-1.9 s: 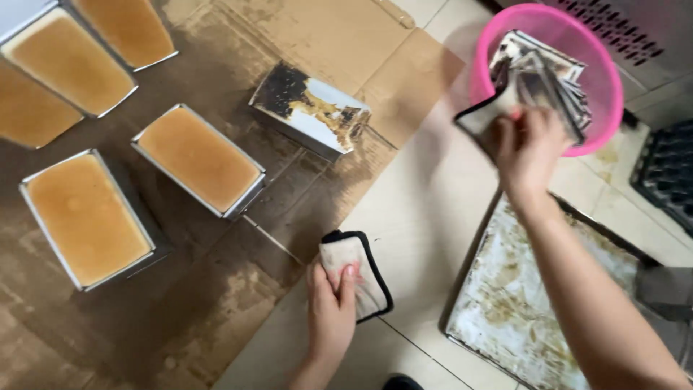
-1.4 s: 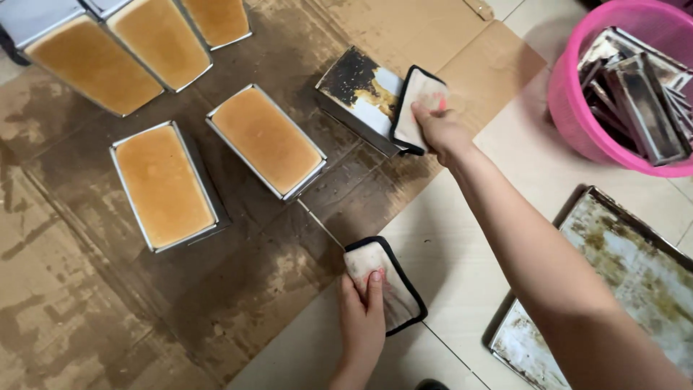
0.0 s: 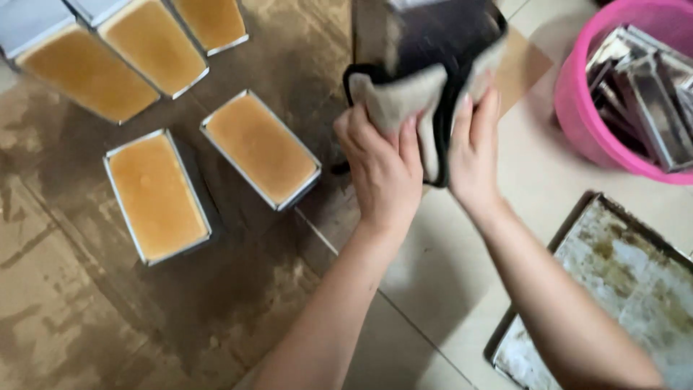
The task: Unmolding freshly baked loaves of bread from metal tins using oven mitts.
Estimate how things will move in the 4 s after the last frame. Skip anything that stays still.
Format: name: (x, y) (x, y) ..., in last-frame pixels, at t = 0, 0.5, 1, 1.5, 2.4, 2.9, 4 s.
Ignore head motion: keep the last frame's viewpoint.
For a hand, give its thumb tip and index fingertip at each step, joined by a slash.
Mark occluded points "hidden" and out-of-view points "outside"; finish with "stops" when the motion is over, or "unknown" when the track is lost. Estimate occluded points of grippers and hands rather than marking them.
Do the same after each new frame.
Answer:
beige pot holder with black trim: (395, 108) (409, 240) (222, 196) (82, 227) (118, 198) (146, 159) (587, 340)
beige pot holder with red print: (471, 81) (449, 235) (684, 109) (471, 74) (323, 53) (314, 33) outside
metal loaf tin with bread: (158, 197) (158, 197) (158, 197) (158, 197) (128, 133) (169, 104) (220, 92)
metal loaf tin with bread: (261, 149) (261, 149) (261, 149) (261, 149) (218, 94) (235, 70) (270, 53)
metal loaf tin with bread: (422, 38) (412, 98) (412, 98) (412, 98) (262, 67) (267, 48) (314, 24)
stained metal tin lid: (444, 32) (415, 182) (647, 83) (671, 112) hidden hidden hidden
left hand: (414, 119)/(364, 99) (406, 231)/(395, 229) (234, 272)/(224, 260) (68, 221)/(94, 218) (87, 195)/(96, 158) (118, 149)/(125, 125) (577, 322)/(587, 318)
right hand: (465, 101)/(479, 69) (452, 224)/(448, 224) outside (484, 62)/(470, 65) (327, 39)/(307, 33) (318, 8)/(303, 4) (689, 363)/(687, 356)

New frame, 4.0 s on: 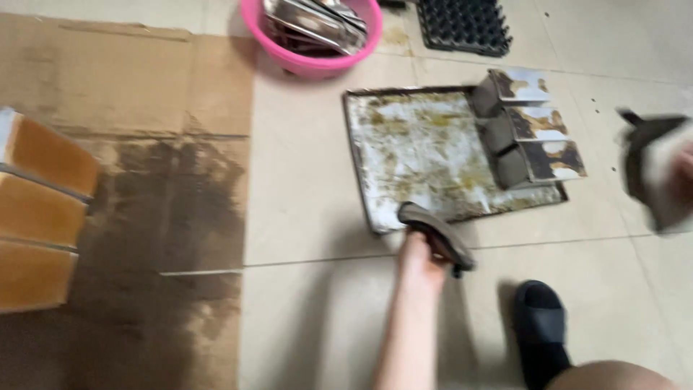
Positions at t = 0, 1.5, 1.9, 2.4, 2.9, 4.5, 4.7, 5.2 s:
beige pot holder with black trim: (435, 236) (431, 207) (423, 214) (239, 226) outside outside outside outside
beige pot holder with red print: (655, 171) (580, 174) (550, 179) (458, 140) (186, 219) outside outside (206, 347)
metal loaf tin with bread: (539, 165) (461, 194) (439, 198) (295, 168) (71, 388) outside outside outside
metal loaf tin with bread: (525, 127) (510, 183) (486, 194) (367, 163) (128, 315) (148, 296) stops
metal loaf tin with bread: (509, 91) (559, 161) (539, 176) (426, 146) (157, 253) (172, 222) stops
stained metal tin lid: (553, 160) (464, 190) (440, 196) (296, 174) outside outside outside (120, 367)
stained metal tin lid: (538, 122) (511, 183) (487, 194) (367, 164) (125, 318) (143, 296) stops
stained metal tin lid: (520, 85) (560, 161) (539, 176) (426, 146) (156, 254) (172, 221) stops
left hand: (421, 229)/(426, 220) (425, 198)/(418, 203) (426, 205)/(416, 207) (237, 210)/(211, 229) outside outside outside outside
right hand: (508, 198)/(503, 193) (587, 158)/(591, 164) (551, 167)/(547, 173) (461, 134)/(450, 139) (173, 209)/(200, 213) outside outside (220, 329)/(224, 312)

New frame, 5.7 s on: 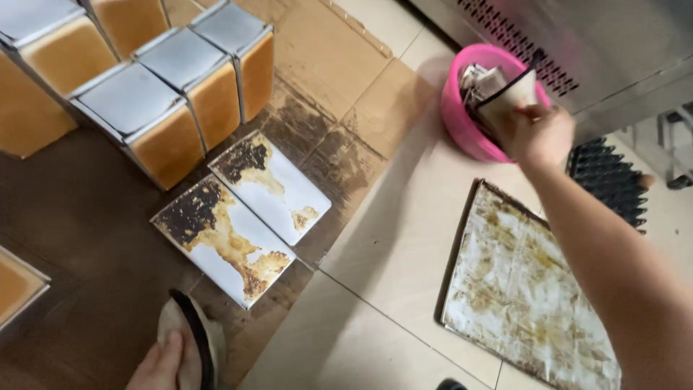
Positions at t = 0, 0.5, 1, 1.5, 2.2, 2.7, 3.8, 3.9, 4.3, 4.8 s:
beige pot holder with black trim: (213, 361) (227, 321) (219, 337) (213, 338) outside outside (392, 320) (403, 304) (288, 274) (312, 253)
beige pot holder with red print: (511, 103) (290, 253) (298, 238) (334, 186) (219, 326) (354, 366) (525, 133) (510, 134) (384, 181) (326, 188)
metal loaf tin with bread: (222, 243) (222, 243) (222, 243) (222, 243) (152, 295) (149, 268) stops
metal loaf tin with bread: (271, 188) (271, 188) (275, 196) (285, 186) (285, 186) (285, 186) (285, 186) (285, 186) (285, 186) (279, 173)
stained metal tin lid: (493, 95) (499, 156) (499, 156) (499, 156) (499, 156) (499, 156) hidden hidden hidden hidden
stained metal tin lid: (222, 241) (222, 241) (222, 241) (222, 241) (153, 335) (297, 356) (547, 88) (546, 99) hidden hidden
stained metal tin lid: (271, 187) (271, 187) (274, 194) (286, 181) stops
right hand: (511, 117)/(518, 114) (314, 256)/(321, 251) (311, 262)/(306, 240) (340, 199)/(349, 195) (223, 338)/(225, 307) (363, 364)/(362, 347) (532, 137)/(528, 139) (519, 132)/(515, 135) (395, 170)/(401, 176) (332, 196)/(331, 187)

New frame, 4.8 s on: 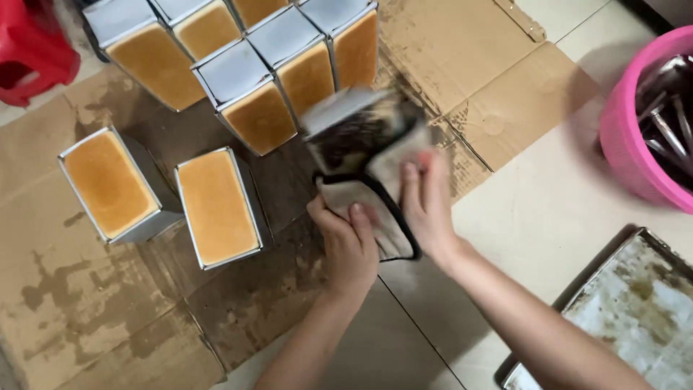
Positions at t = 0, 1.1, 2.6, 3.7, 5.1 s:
beige pot holder with black trim: (368, 217) (406, 267) (470, 237) (486, 200) outside
beige pot holder with red print: (401, 157) outside (631, 277) (642, 306) hidden
stained metal tin lid: (357, 141) outside (653, 233) outside outside
pink plastic basket: (652, 117) (652, 117) (623, 180) (677, 165) outside
left hand: (358, 203)/(342, 195) (394, 238)/(395, 243) (466, 214)/(468, 218) (488, 186)/(482, 195) outside
right hand: (403, 168)/(407, 158) outside (632, 276)/(633, 271) (640, 319)/(639, 297) unknown

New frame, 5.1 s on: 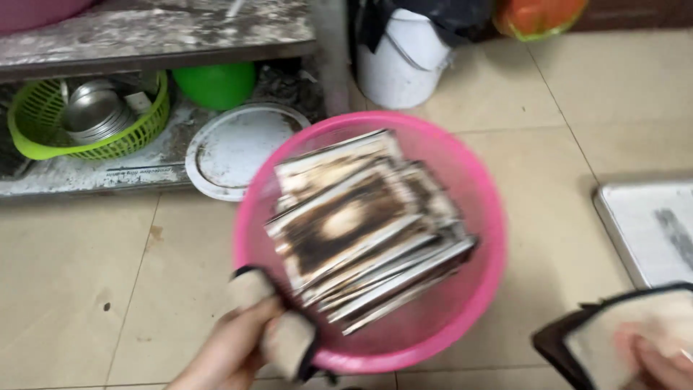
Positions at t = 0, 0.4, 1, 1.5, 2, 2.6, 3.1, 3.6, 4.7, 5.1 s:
beige pot holder with black trim: (276, 323) (219, 237) (280, 253) (622, 381) outside outside outside outside outside outside
beige pot holder with red print: hidden (500, 254) (554, 327) outside outside outside outside hidden outside outside
stained metal tin lid: (409, 287) (314, 200) hidden hidden hidden hidden hidden hidden hidden hidden
pink plastic basket: (370, 241) (269, 167) (237, 184) hidden hidden hidden hidden hidden hidden hidden
newspaper-lined metal tray: (652, 233) (652, 233) (652, 233) (652, 233) (652, 233) (652, 233) (652, 233) (652, 233) (652, 233) outside
left hand: (276, 299)/(285, 302) (220, 222)/(228, 219) (280, 241)/(283, 245) (651, 383)/(617, 378) outside outside outside outside outside outside

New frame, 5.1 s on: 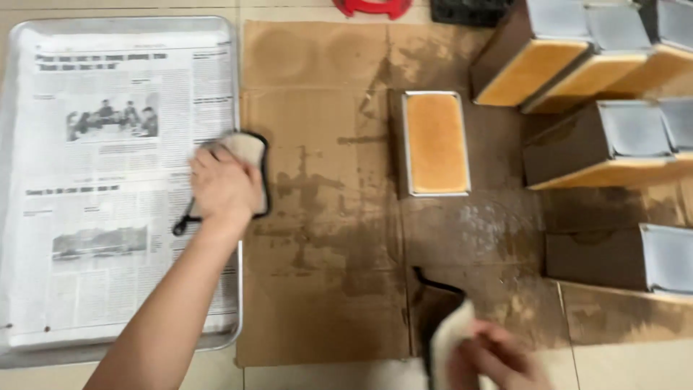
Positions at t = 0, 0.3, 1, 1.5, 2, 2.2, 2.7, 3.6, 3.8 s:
beige pot holder with black trim: (236, 175) (235, 197) (106, 311) (92, 255) (378, 48) (422, 37) (312, 213) (316, 200) (302, 163)
beige pot holder with red print: (446, 336) (384, 266) (387, 241) (519, 240) (484, 222) (456, 190) (466, 236) (446, 216) (488, 182)
metal loaf tin with bread: (435, 144) (435, 144) (435, 144) (435, 144) (435, 144) (435, 144) (391, 215) (391, 173) (393, 178)
newspaper-lined metal tray: (121, 186) (117, 203) (77, 222) (176, 156) stops
left hand: (253, 169)/(223, 152) (252, 194)/(231, 177) (106, 339)/(137, 306) (87, 253)/(86, 239) (363, 39)/(365, 28) (413, 32)/(411, 37) (304, 194)/(313, 200) (306, 191)/(318, 181) (306, 160)/(314, 158)
right hand: (462, 339)/(459, 327) (408, 269)/(399, 254) (405, 241)/(405, 219) (539, 244)/(534, 230) (497, 225)/(486, 216) (474, 189)/(464, 184) (480, 229)/(474, 228) (472, 208)/(466, 214) (499, 175)/(494, 181)

